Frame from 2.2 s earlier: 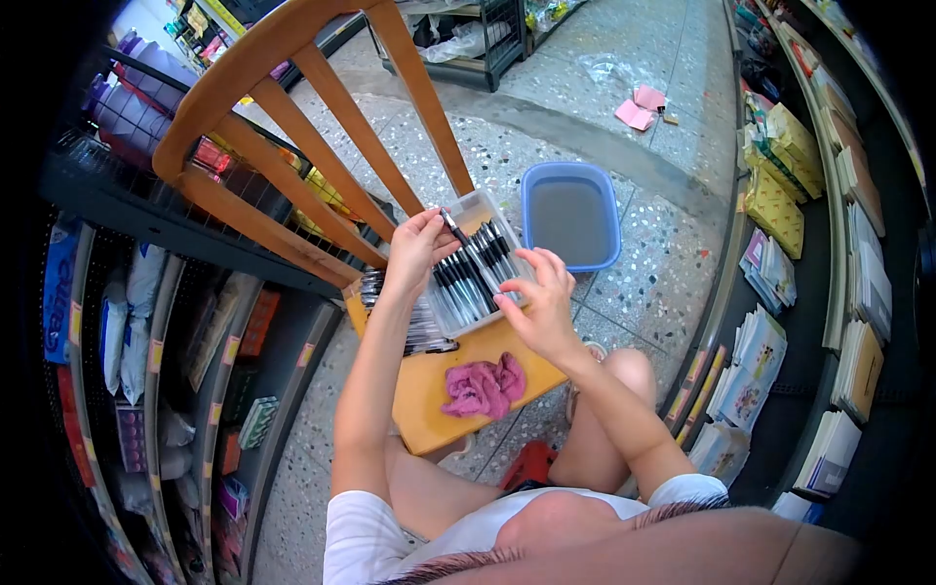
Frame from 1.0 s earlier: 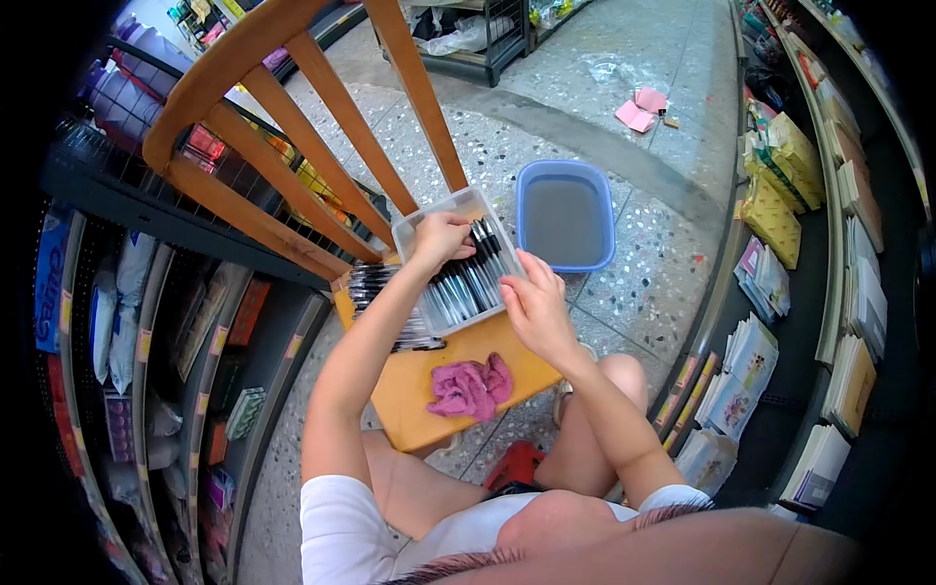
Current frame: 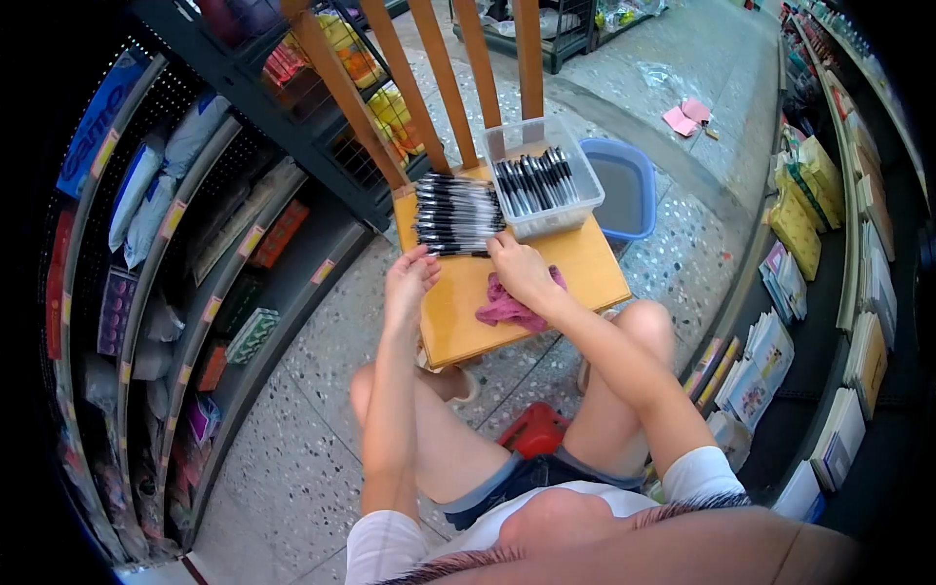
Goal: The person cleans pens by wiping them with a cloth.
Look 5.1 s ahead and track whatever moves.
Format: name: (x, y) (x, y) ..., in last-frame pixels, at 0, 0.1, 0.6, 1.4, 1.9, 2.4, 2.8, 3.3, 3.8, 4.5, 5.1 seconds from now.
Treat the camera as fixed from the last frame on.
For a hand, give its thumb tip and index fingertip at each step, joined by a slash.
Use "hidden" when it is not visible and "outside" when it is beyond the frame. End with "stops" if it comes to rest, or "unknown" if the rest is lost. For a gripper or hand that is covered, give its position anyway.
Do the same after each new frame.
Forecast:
pink cloth: (515, 303) (515, 303) (515, 303) (520, 280) (525, 280) (510, 290) (522, 285) (519, 290) (529, 281) (535, 279) (522, 284)
black and clear pen: (458, 253) (458, 253) (466, 264) (478, 284) (504, 294) (493, 307) (502, 290) (498, 295) (502, 291) (509, 280) (502, 272)
left hand: (422, 255)/(424, 245) (430, 266)/(431, 256) (442, 262)/(447, 256) (476, 271)/(486, 263) (508, 287)/(516, 287) (499, 287)/(501, 281) (506, 292)/(503, 276) (506, 288)/(498, 275) (504, 283)/(508, 269) (514, 293)/(516, 283) (507, 287)/(509, 280)
right hand: (501, 257)/(498, 250) (503, 258)/(502, 252) (490, 275)/(490, 269) (508, 262)/(504, 256) (517, 244)/(510, 239) (502, 271)/(494, 260) (513, 247)/(507, 243) (510, 263)/(506, 256) (519, 248)/(513, 241) (525, 235)/(524, 228) (519, 243)/(513, 241)

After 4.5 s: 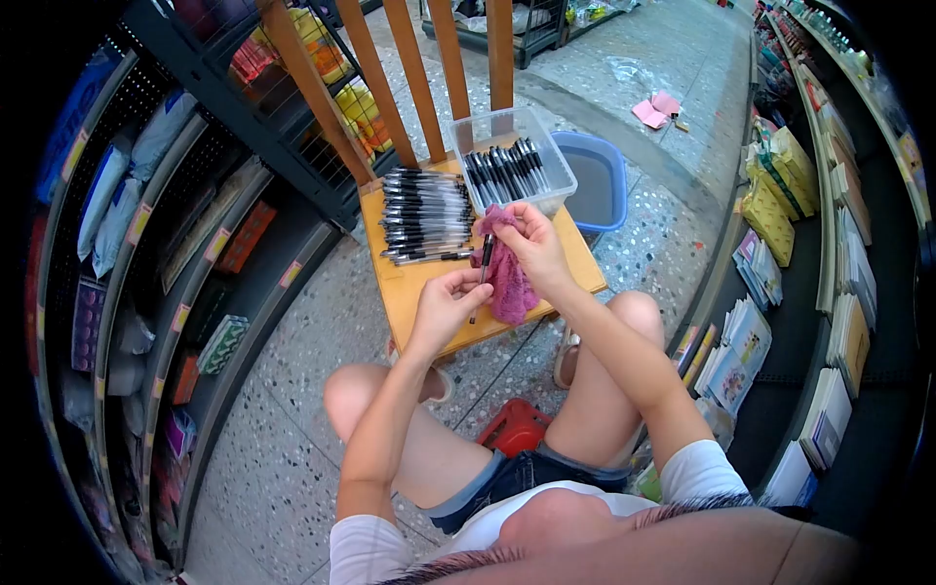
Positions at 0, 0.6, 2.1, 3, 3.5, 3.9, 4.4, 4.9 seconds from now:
pink cloth: (507, 272) (494, 278) (498, 277) (487, 284) stops
black and clear pen: (483, 272) (475, 265) (488, 247) (449, 272) (443, 273) (449, 276) (424, 265) (453, 278)
left hand: (488, 286)/(489, 275) (481, 280)/(482, 273) (482, 286)/(480, 276) (435, 246)/(441, 237) (424, 245)/(426, 240) (434, 248)/(436, 239) (404, 239)/(401, 235) (440, 248)/(435, 246)
right hand: (498, 225)/(497, 218) (492, 233)/(485, 232) (493, 228)/(483, 239) (456, 287)/(456, 296) (456, 287)/(452, 297) (454, 287)/(454, 301) (453, 294)/(455, 297) (454, 285)/(452, 299)

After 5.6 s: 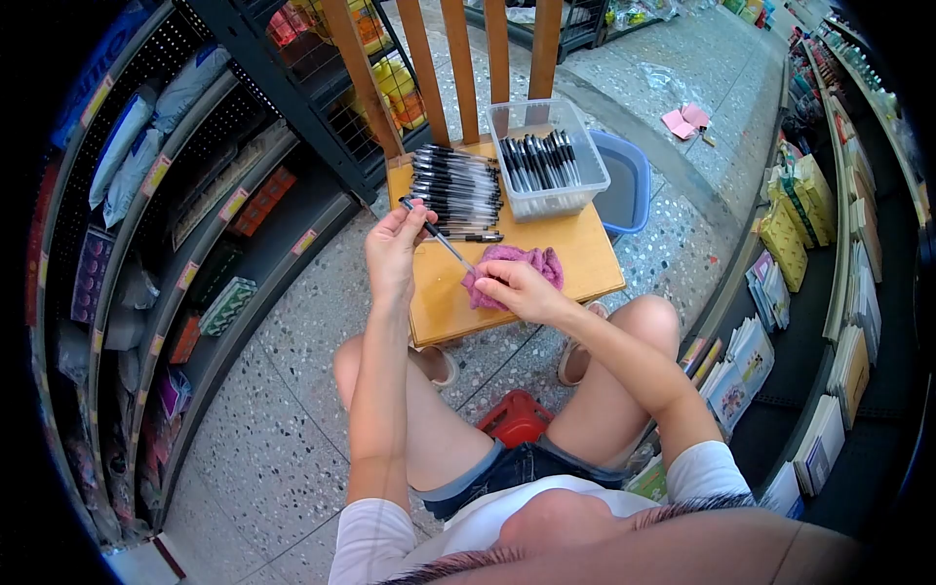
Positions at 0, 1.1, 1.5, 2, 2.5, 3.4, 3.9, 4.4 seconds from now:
pink cloth: (513, 272) (521, 272) (517, 274) (512, 281) (508, 290) stops
black and clear pen: (446, 244) (451, 244) (449, 239) (451, 233) (458, 218) (553, 143) (551, 160) hidden
left hand: (420, 208)/(423, 204) (424, 211)/(433, 203) (421, 207)/(419, 189) (421, 207)/(415, 189) (429, 193)/(423, 175) (545, 112)/(544, 107) (551, 128)/(546, 127) (533, 95)/(534, 97)
right hand: (478, 281)/(471, 281) (490, 292)/(495, 291) (498, 281)/(498, 277) (498, 289)/(494, 276) (508, 269)/(502, 248) (587, 167)/(587, 167) (587, 173)/(584, 179) (580, 168)/(582, 167)

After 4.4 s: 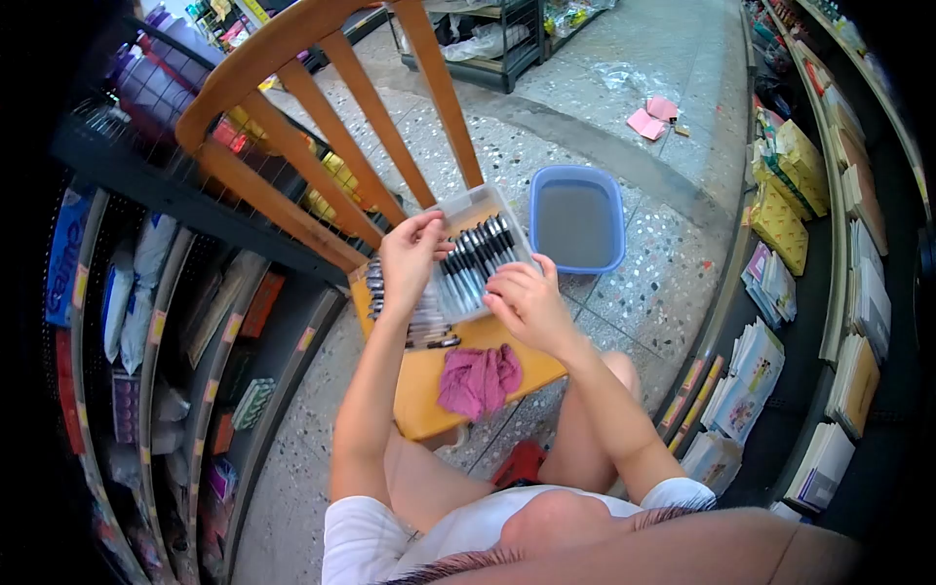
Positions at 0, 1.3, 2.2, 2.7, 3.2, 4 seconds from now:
pink cloth: (480, 380) (505, 357) (497, 351) (499, 353) (500, 352) (485, 352)
black and clear pen: (431, 344) (431, 350) (478, 377) (479, 383) (481, 380) (475, 375)
left hand: (436, 221)/(441, 216) (425, 363)/(421, 356) (478, 393)/(471, 379) (474, 392)/(475, 380) (476, 398)/(481, 384) (471, 386)/(472, 376)
right hand: (491, 300)/(496, 293) (502, 352)/(496, 353) (479, 362)/(478, 355) (483, 359)/(476, 349) (490, 350)/(476, 348) (474, 363)/(470, 356)

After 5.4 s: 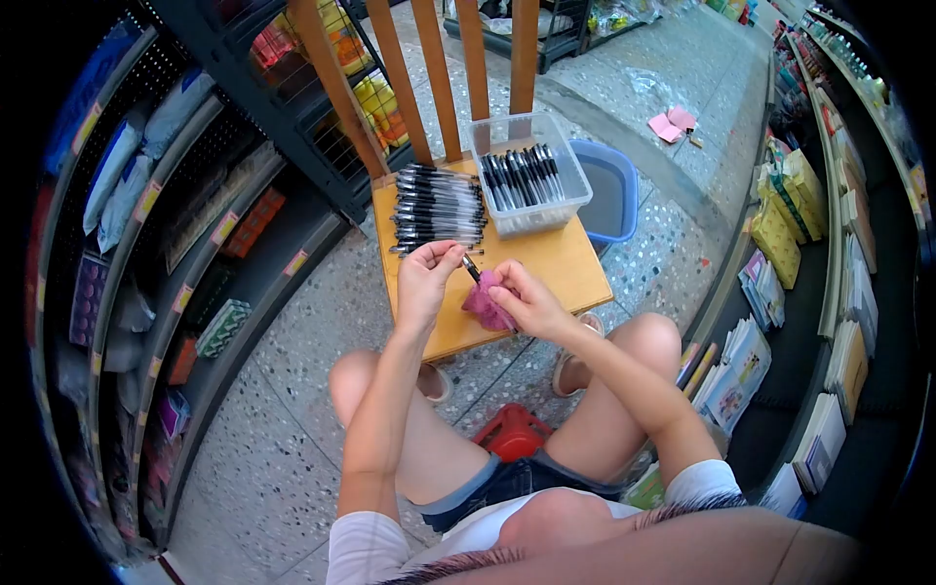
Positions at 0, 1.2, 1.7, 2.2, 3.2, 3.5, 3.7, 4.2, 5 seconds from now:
pink cloth: (490, 301) (489, 300) (488, 300) (489, 301) (489, 304) (488, 301) (486, 302) (513, 270) (541, 268)
black and clear pen: (481, 287) (492, 298) (471, 282) (445, 270) (443, 264) (441, 269) (434, 262) (433, 259) (482, 217)
left hand: (460, 248)/(460, 244) (468, 252)/(468, 252) (439, 242)/(441, 239) (404, 234)/(408, 228) (400, 234)/(403, 232) (398, 235)/(405, 233) (385, 231)/(391, 225) (385, 231)/(389, 225) (435, 183)/(440, 176)
right hand: (492, 290)/(493, 286) (487, 284)/(490, 282) (481, 296)/(484, 291) (483, 303)/(481, 296) (497, 300)/(498, 294) (493, 308)/(491, 300) (494, 306)/(489, 291) (521, 284)/(517, 271) (525, 264)/(523, 250)

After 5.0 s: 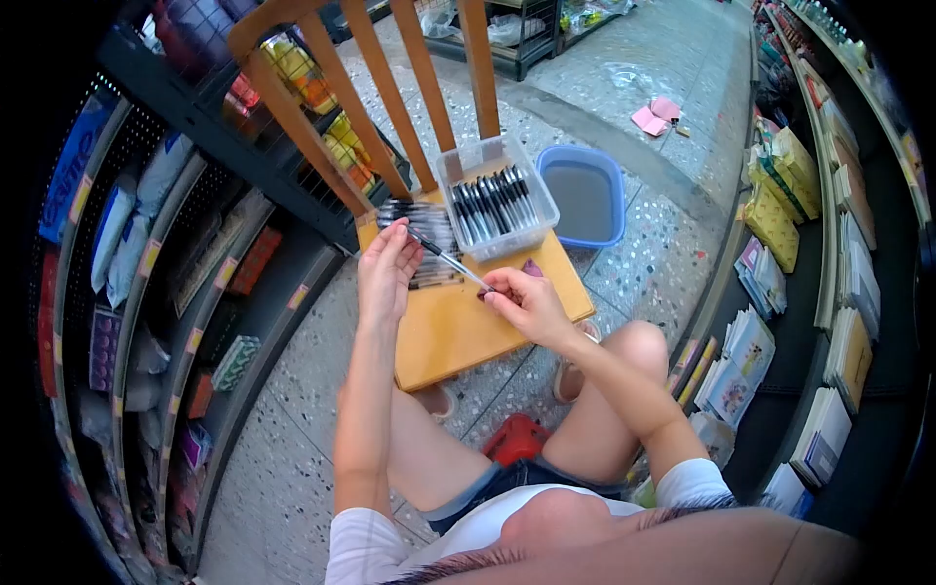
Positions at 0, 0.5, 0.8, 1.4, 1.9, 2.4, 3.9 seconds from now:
pink cloth: (515, 282) (515, 282) (515, 282) (515, 282) (515, 282) (500, 292) (489, 303)
black and clear pen: (446, 257) (506, 183) (516, 187) (516, 199) hidden hidden hidden
black and clear pen: (428, 284) (428, 284) (428, 284) (428, 284) (428, 284) (428, 284) (486, 349)
left hand: (399, 230)/(404, 222) (484, 139)/(484, 140) (508, 152)/(507, 155) (511, 152)/(509, 156) (396, 270)/(405, 268) (414, 306)/(417, 297) (483, 362)/(472, 356)
right hand: (491, 298)/(489, 284) (537, 221)/(542, 209) (539, 219)/(546, 205) (545, 224)/(550, 207) (524, 270)/(523, 257) (504, 309)/(503, 293) (461, 329)/(454, 324)

